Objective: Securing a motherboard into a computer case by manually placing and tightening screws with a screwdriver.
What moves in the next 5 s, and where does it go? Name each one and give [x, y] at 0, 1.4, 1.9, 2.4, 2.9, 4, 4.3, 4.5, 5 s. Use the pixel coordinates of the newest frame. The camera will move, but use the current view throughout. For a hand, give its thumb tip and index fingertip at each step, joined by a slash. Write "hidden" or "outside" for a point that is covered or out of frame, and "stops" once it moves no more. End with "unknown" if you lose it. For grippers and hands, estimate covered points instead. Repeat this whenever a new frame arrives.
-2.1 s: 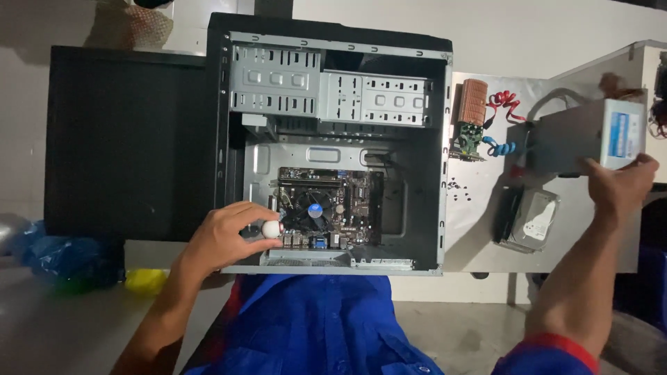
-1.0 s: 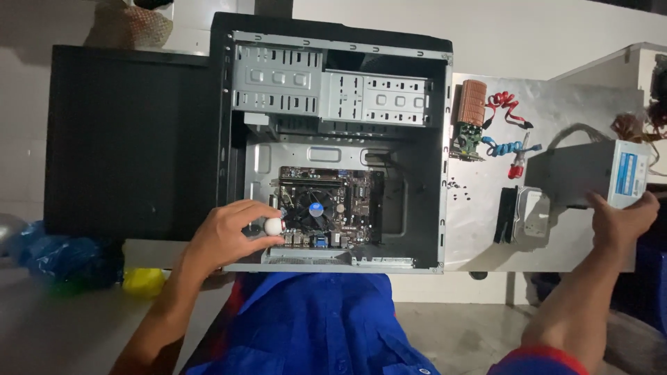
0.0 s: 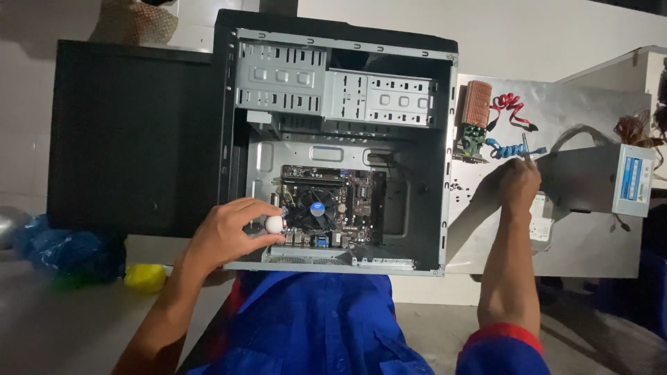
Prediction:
red and white screwdriver: [274, 224] [277, 224] [276, 224] [278, 224] [277, 223] [278, 214] [299, 197] [299, 199] [284, 191]
small black screw: hidden hidden [483, 196] [456, 205] [445, 216] [335, 198] [325, 188] [328, 184] hidden
left hand: [280, 240]/[281, 216] [283, 239]/[284, 217] [282, 240]/[281, 217] [281, 241]/[282, 217] [282, 240]/[281, 216] [298, 228]/[298, 216] [327, 196]/[327, 186] [328, 195]/[331, 188] [312, 184]/[313, 182]
right hand: [512, 161]/[510, 161] [454, 184]/[458, 185] [493, 190]/[494, 184] [458, 209]/[462, 198] [447, 222]/[457, 203] [334, 199]/[336, 190] [323, 191]/[331, 176] [325, 191]/[332, 178] [323, 194]/[322, 180]

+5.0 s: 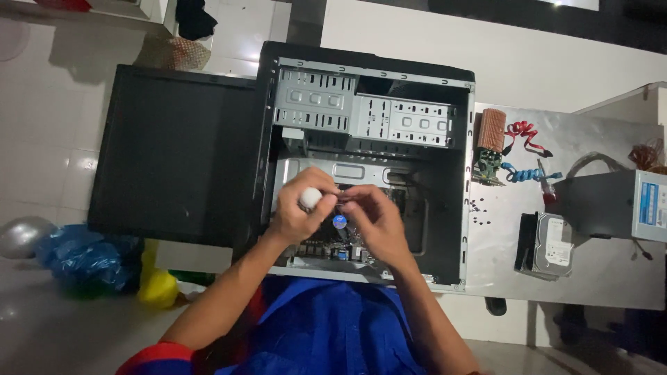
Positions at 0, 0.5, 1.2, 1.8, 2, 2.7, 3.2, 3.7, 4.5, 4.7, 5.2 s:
red and white screwdriver: [311, 199] [325, 199] [415, 209] [414, 209] [412, 210] [407, 202] [401, 203] stops
small black screw: hidden hidden [343, 193] [346, 188] [345, 187] [342, 177] [337, 173] [337, 174] [335, 169] stops
left hand: [337, 193]/[337, 192] [298, 167]/[314, 173] [338, 188]/[344, 186] [342, 187]/[347, 184] [341, 188]/[347, 182] [339, 176]/[342, 169] [332, 172]/[338, 165] [332, 171]/[336, 166] stops
right hand: [344, 205]/[344, 192] [330, 221]/[335, 209] [385, 207]/[410, 198] [385, 208]/[410, 198] [381, 208]/[408, 198] [390, 206]/[405, 189] [383, 208]/[399, 191] stops

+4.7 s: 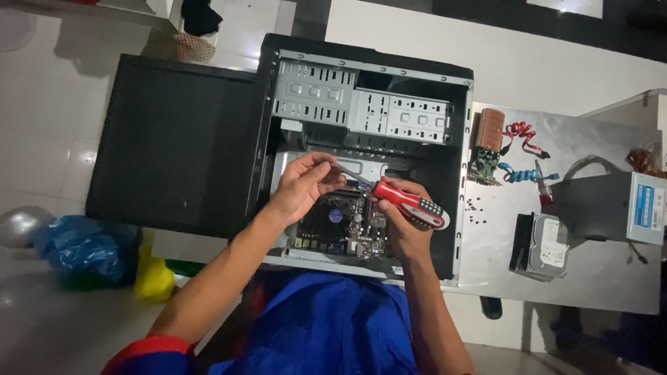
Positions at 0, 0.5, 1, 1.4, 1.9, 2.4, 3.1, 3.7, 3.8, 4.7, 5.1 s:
red and white screwdriver: [396, 196] [394, 197] [394, 197] [420, 191] [461, 194] [435, 194] [395, 244] [393, 245] stops
small black screw: [332, 162] [331, 161] [331, 162] [361, 164] [400, 179] hidden hidden hidden hidden hidden hidden
left hand: [327, 163]/[335, 158] [325, 162]/[334, 157] [325, 162]/[332, 158] [314, 148]/[330, 148] [358, 166]/[361, 155] [369, 203]/[374, 184] [350, 232]/[374, 186] stops
right hand: [383, 201]/[399, 183] [380, 202]/[397, 184] [380, 204]/[397, 185] [426, 196]/[432, 177] [467, 196]/[481, 183] [424, 198]/[447, 179] [394, 254]/[401, 232] [390, 257]/[394, 236] [390, 260]/[395, 238] [389, 258]/[392, 237] [389, 263]/[390, 241]

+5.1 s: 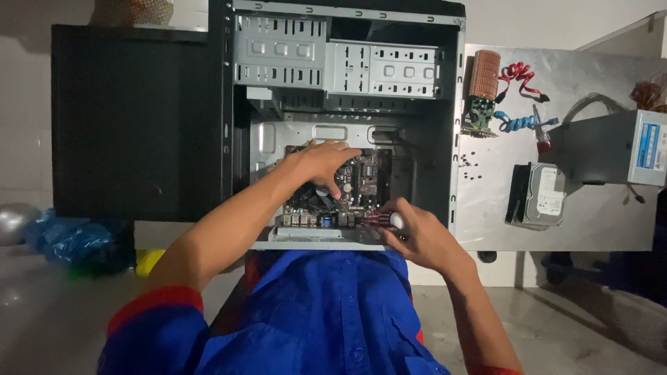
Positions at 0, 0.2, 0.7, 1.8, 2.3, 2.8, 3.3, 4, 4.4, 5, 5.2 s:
red and white screwdriver: [382, 220] [377, 223] [366, 221] [367, 223] [365, 227] [362, 219] [366, 224] stops
left hand: [339, 199]/[361, 151] [340, 200]/[360, 152] [355, 235]/[377, 218] [348, 240]/[383, 224] [357, 244]/[386, 225] [362, 243]/[380, 234] [358, 230]/[381, 227] [358, 240]/[392, 219] [360, 232]/[384, 232] [358, 227]/[383, 227] [356, 243]/[384, 222]
right hand: [380, 234]/[380, 211] [379, 236]/[378, 217] [353, 237]/[381, 222] [362, 249]/[378, 236] [376, 240]/[367, 232] [369, 247]/[359, 239] [376, 246]/[362, 237] [377, 244]/[380, 237] [373, 250]/[365, 243] [378, 247]/[361, 232] [367, 242]/[377, 236]

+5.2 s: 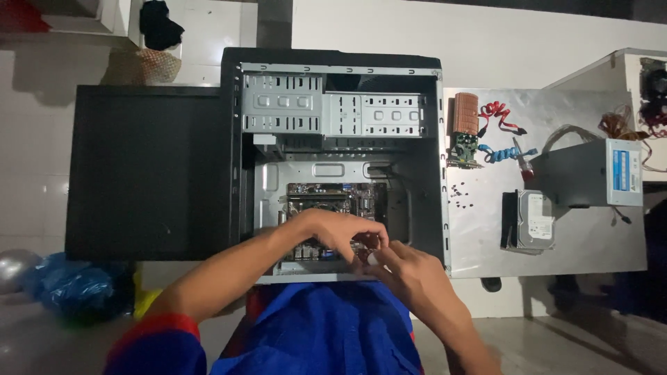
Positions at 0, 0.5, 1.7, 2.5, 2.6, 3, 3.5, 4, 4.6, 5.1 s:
left hand: [358, 273]/[383, 251] [359, 269]/[388, 251] [365, 270]/[386, 257] [354, 257]/[380, 254] [358, 262]/[381, 256] [361, 229]/[371, 209] [336, 180]/[338, 147] [336, 173]/[334, 141] [337, 173]/[340, 137] [336, 171]/[335, 132]
right hand: [368, 271]/[377, 265] [380, 269]/[381, 267] [375, 270]/[365, 262] [383, 271]/[372, 267] [382, 269]/[369, 251] [374, 270]/[358, 252] [370, 277]/[367, 257] [377, 274]/[365, 253] [375, 271]/[374, 259] [372, 268]/[374, 258]

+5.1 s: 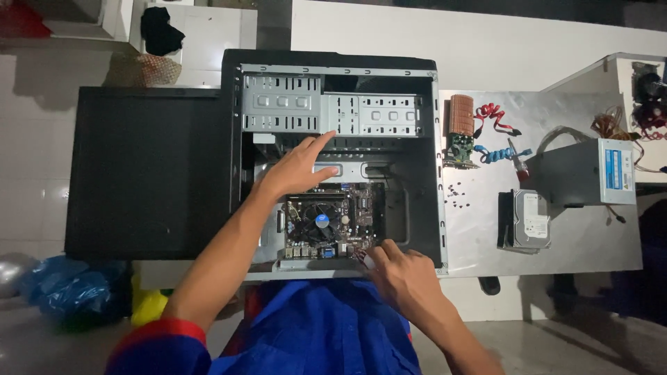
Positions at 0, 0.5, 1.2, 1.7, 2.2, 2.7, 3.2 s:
right hand: [371, 265]/[373, 255] [363, 266]/[370, 250] [364, 265]/[365, 249] [363, 260]/[365, 244] [362, 266]/[367, 246] stops

